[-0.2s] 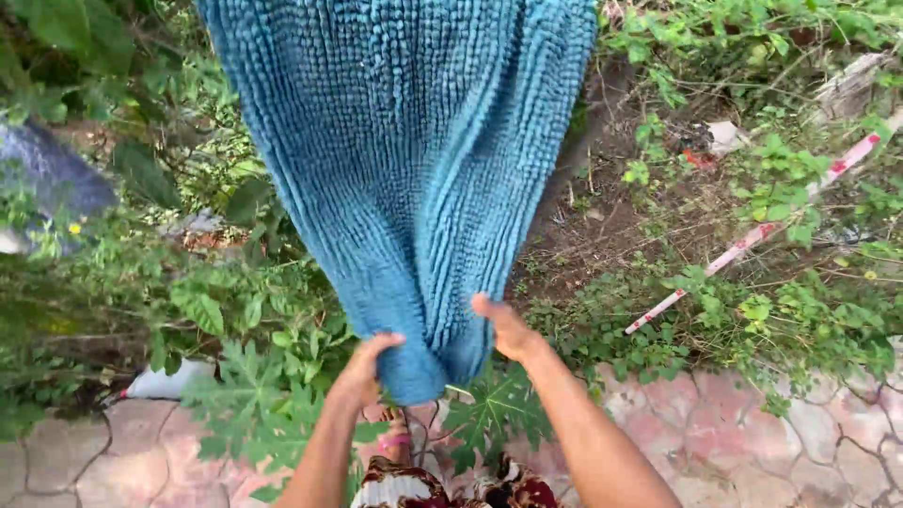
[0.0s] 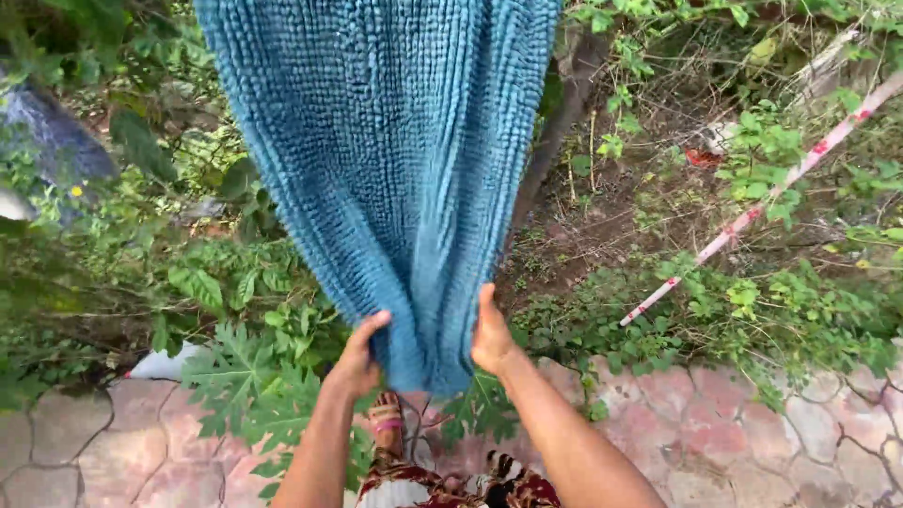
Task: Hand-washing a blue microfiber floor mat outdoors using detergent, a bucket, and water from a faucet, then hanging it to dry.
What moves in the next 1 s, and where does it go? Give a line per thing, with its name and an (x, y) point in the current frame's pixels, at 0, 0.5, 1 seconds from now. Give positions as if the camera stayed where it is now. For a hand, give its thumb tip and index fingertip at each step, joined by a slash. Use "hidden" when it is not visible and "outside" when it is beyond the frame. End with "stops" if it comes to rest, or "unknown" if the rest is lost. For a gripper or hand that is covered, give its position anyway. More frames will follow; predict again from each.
blue microfiber floor mat: (392, 172) (398, 176) (383, 153)
left hand: (379, 314)/(399, 313) (422, 324)/(368, 303) (344, 255)/(401, 247)
right hand: (489, 285)/(447, 281) (497, 326)/(435, 317) (436, 321)/(395, 321)

